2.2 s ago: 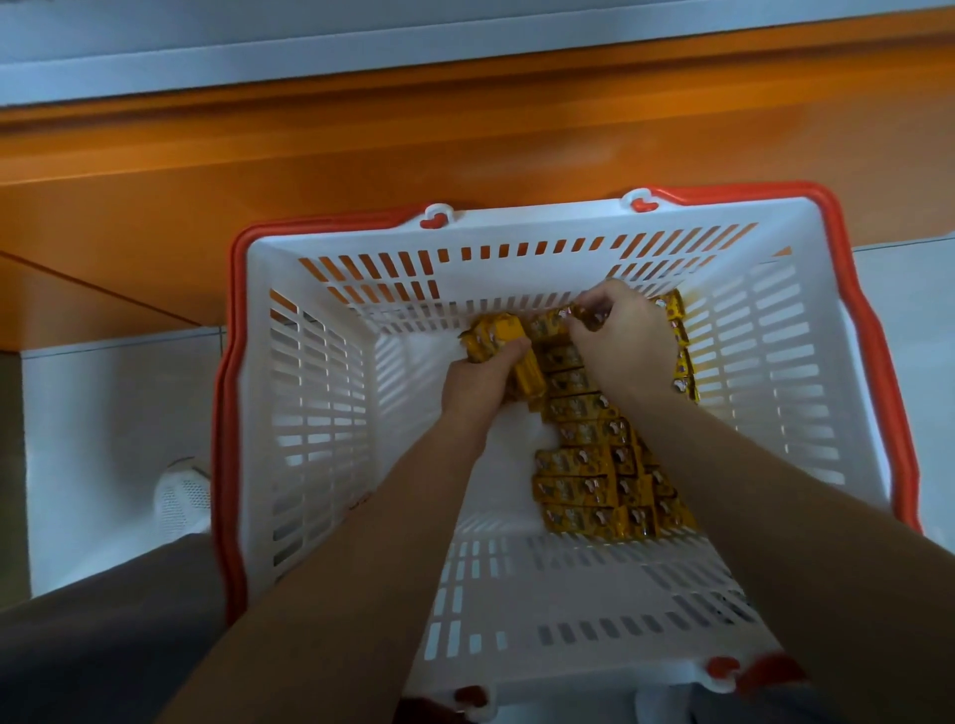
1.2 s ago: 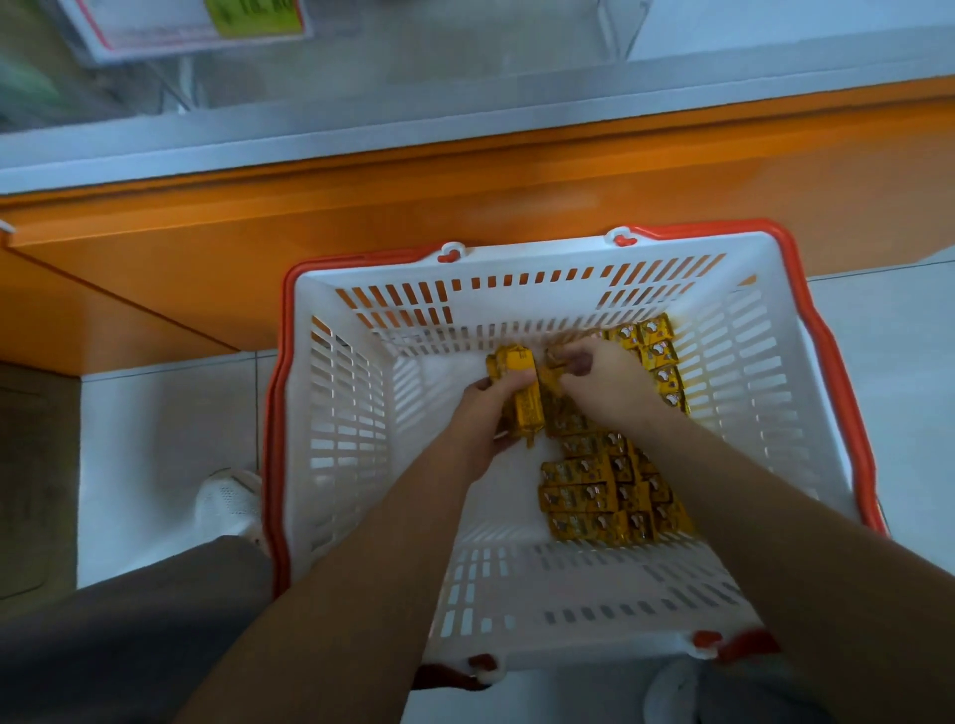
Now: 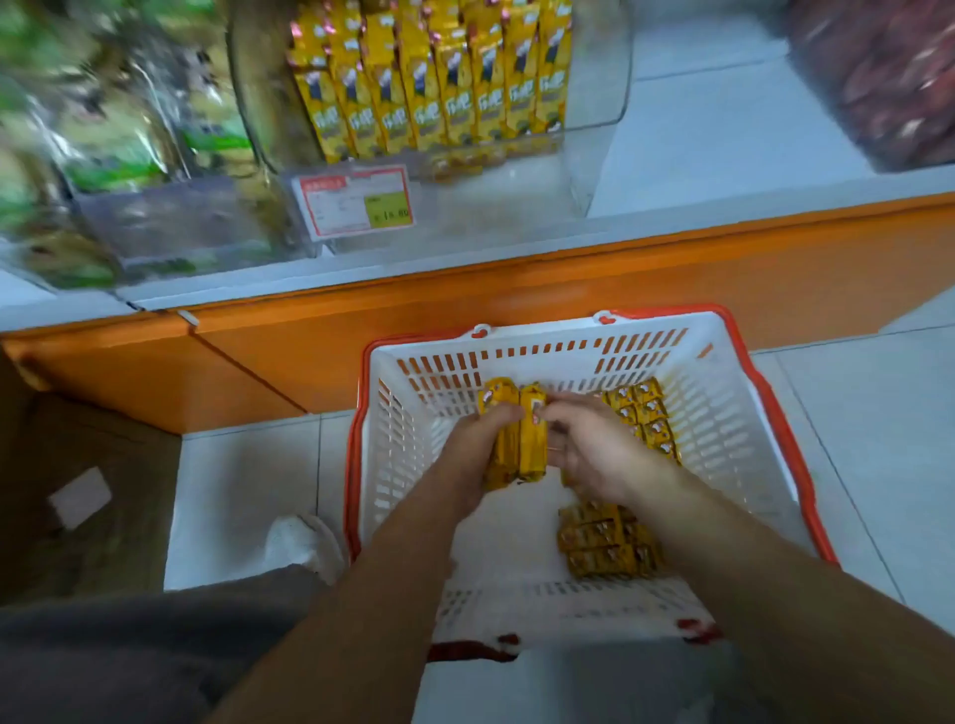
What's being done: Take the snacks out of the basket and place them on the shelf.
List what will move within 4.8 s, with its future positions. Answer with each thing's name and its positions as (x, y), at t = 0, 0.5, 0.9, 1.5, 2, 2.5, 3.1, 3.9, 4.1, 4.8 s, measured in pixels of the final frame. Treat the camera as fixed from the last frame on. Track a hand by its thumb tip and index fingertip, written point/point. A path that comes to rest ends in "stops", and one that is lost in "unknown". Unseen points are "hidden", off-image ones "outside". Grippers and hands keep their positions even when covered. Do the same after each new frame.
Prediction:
yellow snack pack: (533, 431) (632, 272) (575, 211) (550, 197) (555, 152) (460, 129) (334, 112) (260, 65) stops
yellow snack pack: (504, 430) (515, 282) (450, 225) (437, 204) (422, 186) (239, 93) (24, 135) (314, 148) (428, 134) (482, 115)
yellow snack pack: (488, 425) (453, 321) (360, 248) (363, 213) (350, 202) (112, 121) outside (223, 195) (261, 177) (263, 186)
left hand: (527, 410)/(529, 418) (609, 260)/(607, 283) (503, 119)/(514, 180) (447, 59)/(482, 143) (441, 63)/(453, 155) (238, 17)/outside outside/(1, 69) (258, 58)/(299, 97) (308, 30)/(357, 109) (281, 36)/(280, 106)
right hand: (530, 418)/(517, 404) (604, 139)/(537, 199) (497, 178)/(447, 96) (491, 168)/(436, 114) (524, 71)/(428, 92) (402, 66)/outside (312, 111)/(312, 41) (263, 97)/(269, 69) (431, 85)/(400, 74) (444, 135)/(400, 14)

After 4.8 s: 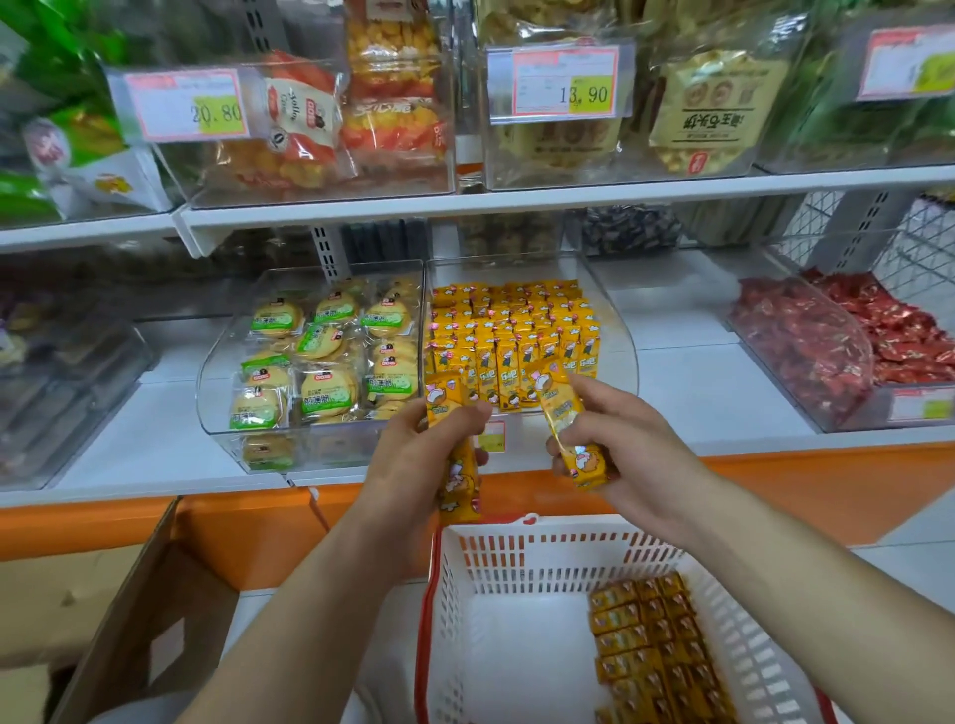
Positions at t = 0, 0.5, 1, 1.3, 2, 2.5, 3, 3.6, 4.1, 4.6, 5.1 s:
yellow snack pack: (570, 427) (503, 353) (472, 380) stops
yellow snack pack: (454, 448) (370, 446) (374, 450) (403, 450) (531, 422) (546, 356) (493, 381) (488, 380) (491, 372) stops
yellow snack pack: hidden hidden hidden hidden (468, 420) (431, 417) (400, 425) (416, 427) (528, 435) (533, 426) (533, 370)
left hand: (492, 403)/(455, 399) (402, 400)/(390, 398) (399, 407)/(388, 402) (440, 405)/(419, 404) (529, 403)/(497, 397) (454, 420)/(437, 389) (423, 424)/(400, 387) (442, 427)/(414, 394) (556, 467)/(530, 413) (538, 420)/(510, 410) (493, 391)/(475, 358)
right hand: (552, 436)/(535, 385) (491, 362)/(490, 320) (473, 379)/(470, 342) (483, 379)/(480, 354) (537, 447)/(535, 399) (546, 349)/(561, 313) (492, 364)/(491, 349) (489, 361)/(494, 342) (530, 410)/(531, 390) (556, 438)/(557, 430) (545, 355)/(545, 326)

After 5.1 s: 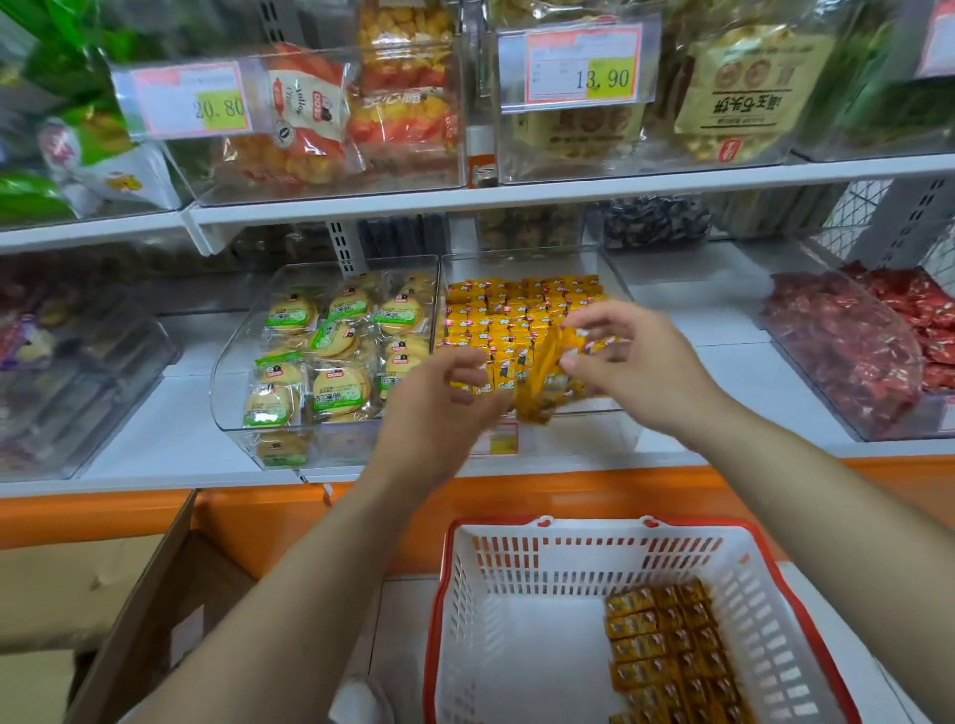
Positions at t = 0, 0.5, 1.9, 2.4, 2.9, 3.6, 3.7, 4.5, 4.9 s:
yellow snack pack: (546, 373) (525, 381) hidden hidden hidden hidden hidden (528, 381) (528, 381)
yellow snack pack: hidden hidden hidden hidden hidden outside outside (716, 595) (685, 486)
yellow snack pack: hidden hidden hidden outside outside outside outside (603, 578) (604, 510)
yellow snack pack: hidden hidden hidden hidden outside outside outside (574, 547) (557, 496)
yellow snack pack: hidden hidden hidden outside outside outside outside (556, 511) (519, 468)
left hand: (504, 394)/(485, 359) (467, 420)/(430, 396) outside/(625, 687) outside outside outside/(614, 720) outside (596, 573)/(579, 546) (607, 517)/(573, 474)
right hand: (559, 357)/(559, 327) (523, 370)/(526, 348) (675, 704)/(665, 681) outside outside outside outside (757, 624)/(713, 566) (681, 546)/(671, 475)

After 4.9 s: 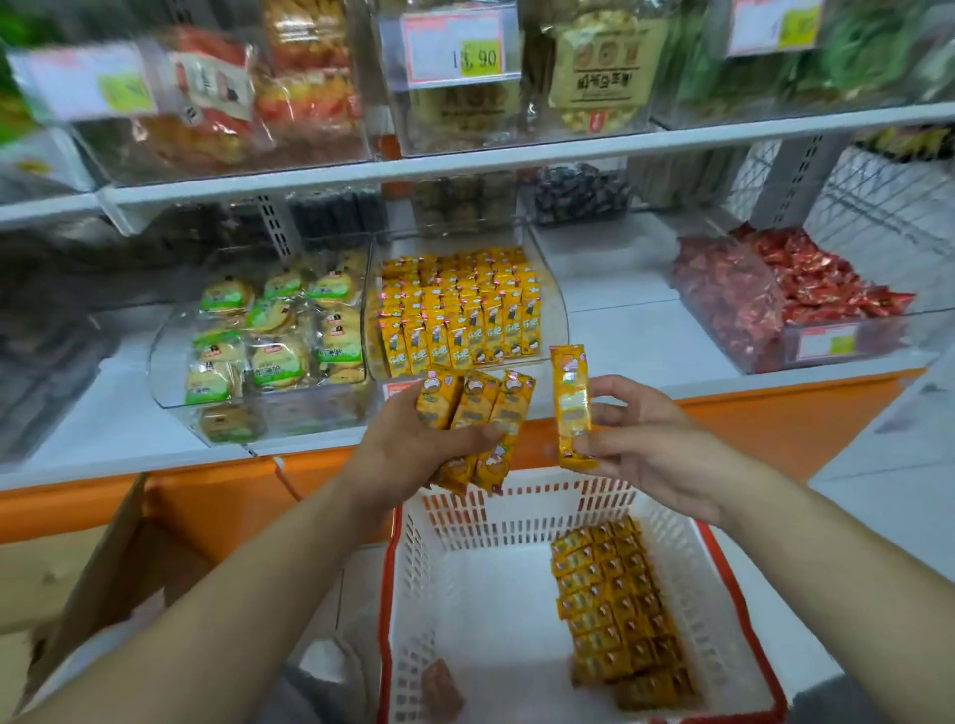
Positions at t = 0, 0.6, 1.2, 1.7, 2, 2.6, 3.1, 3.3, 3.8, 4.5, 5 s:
yellow snack pack: (571, 408) (504, 307) (478, 340) stops
yellow snack pack: (504, 431) (432, 363) (399, 355) (413, 358) (473, 385) (545, 375) (498, 400) (515, 357) (502, 321) (498, 333) (504, 339)
yellow snack pack: (469, 427) (401, 365) (372, 357) (385, 361) (442, 385) (453, 376) (458, 379) (435, 363) (415, 355) (438, 367) (519, 415)
yellow snack pack: (434, 406) (369, 345) (338, 339) (353, 341) (409, 359) (418, 357) (424, 359) (399, 343) (380, 334) (406, 346) (490, 392)
left hand: (506, 437)/(484, 409) (428, 365)/(404, 345) (395, 341)/(349, 325) (406, 346)/(363, 327) (465, 389)/(447, 360) (482, 372)/(448, 353) (483, 370)/(449, 351) (466, 344)/(411, 329) (432, 343)/(414, 329) (463, 348)/(438, 342) (526, 405)/(526, 378)
right hand: (572, 457)/(564, 401) (497, 321)/(525, 271) (479, 350)/(473, 316) (479, 346)/(478, 310) (520, 351)/(510, 312) (551, 357)/(575, 357) (488, 395)/(502, 350) (509, 350)/(528, 314) (501, 318)/(495, 286) (496, 330)/(503, 281) (513, 365)/(505, 347)

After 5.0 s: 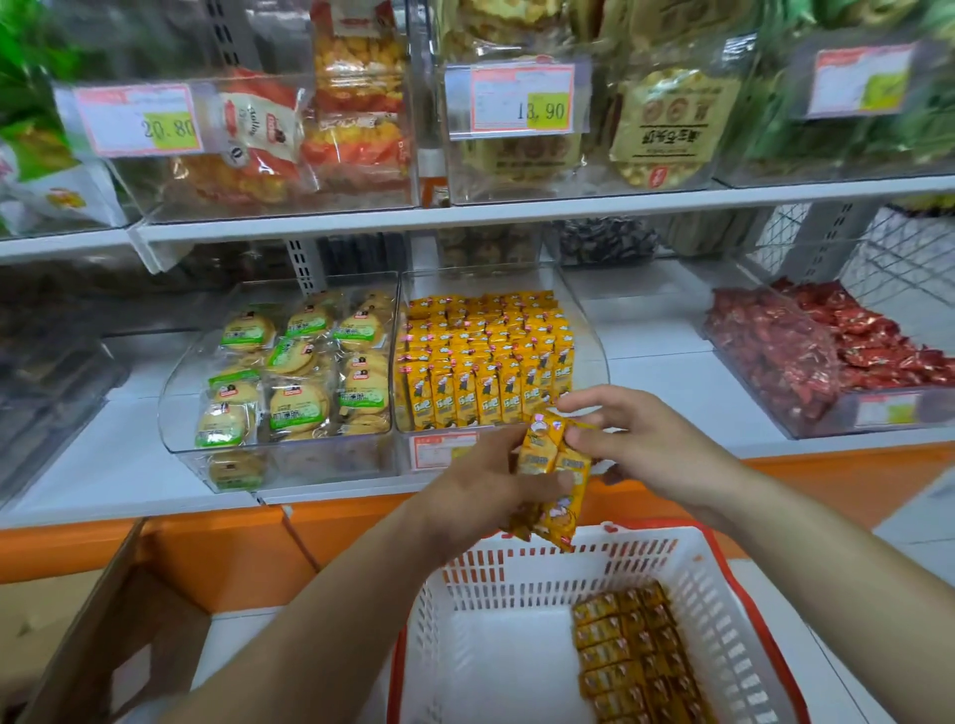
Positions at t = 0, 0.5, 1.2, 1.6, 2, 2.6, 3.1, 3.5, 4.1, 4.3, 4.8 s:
yellow snack pack: (566, 487) (586, 422) (543, 420) (564, 366) (564, 391) stops
yellow snack pack: (536, 460) (501, 435) (469, 370) (525, 315) (535, 345) (575, 382) (552, 376) (506, 340) (543, 343) (553, 350) (563, 368)
left hand: (577, 478)/(576, 446) (539, 421)/(522, 409) (520, 384)/(504, 375) (560, 336)/(541, 326) (556, 367)/(529, 323) (611, 404)/(601, 383) (595, 374)/(548, 347) (551, 344)/(517, 313) (565, 347)/(546, 314) (569, 352)/(560, 308) (582, 365)/(573, 320)
right hand: (562, 430)/(551, 409) (614, 413)/(622, 407) (586, 370)/(585, 367) (568, 401)/(597, 340) (565, 407)/(599, 341) (608, 366)/(591, 337) (612, 388)/(620, 381) (590, 388)/(609, 351) (564, 412)/(592, 359) stops

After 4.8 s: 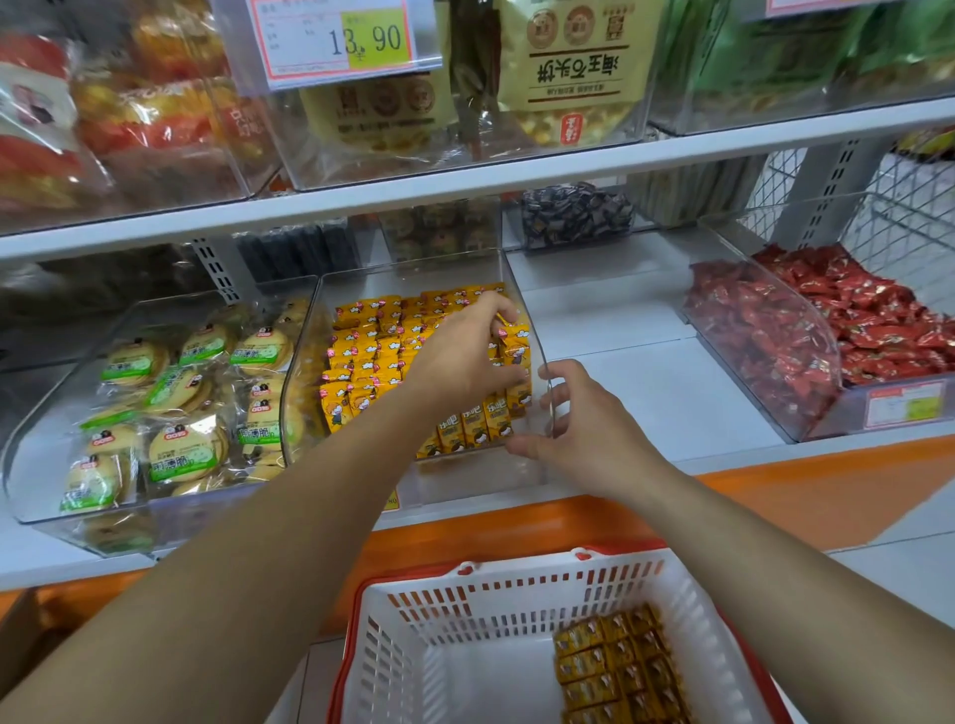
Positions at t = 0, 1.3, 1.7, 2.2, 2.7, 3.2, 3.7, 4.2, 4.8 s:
yellow snack pack: (515, 373) (510, 396) (516, 390) stops
bunch of yellow snack packs: hidden (582, 660) (582, 660) (582, 660) (578, 650) (566, 654) (552, 654) (529, 683) (498, 639)
yellow snack pack: hidden hidden (592, 720) (592, 720) (592, 720) (592, 720) (585, 719) (592, 705) (580, 662)
left hand: (527, 373)/(513, 320) (520, 389)/(501, 331) (516, 611)/(515, 598) outside/(543, 702) (581, 667)/(559, 629) (575, 620)/(569, 626) (567, 639)/(565, 648) (551, 672)/(542, 681) (533, 634)/(516, 627)
right hand: (494, 438)/(531, 371) (496, 439)/(542, 371) (588, 542)/(604, 515) (623, 672)/(621, 644) (610, 669)/(604, 613) (569, 681)/(566, 641) (606, 696)/(599, 665) (602, 705)/(605, 682) (577, 677)/(580, 669)

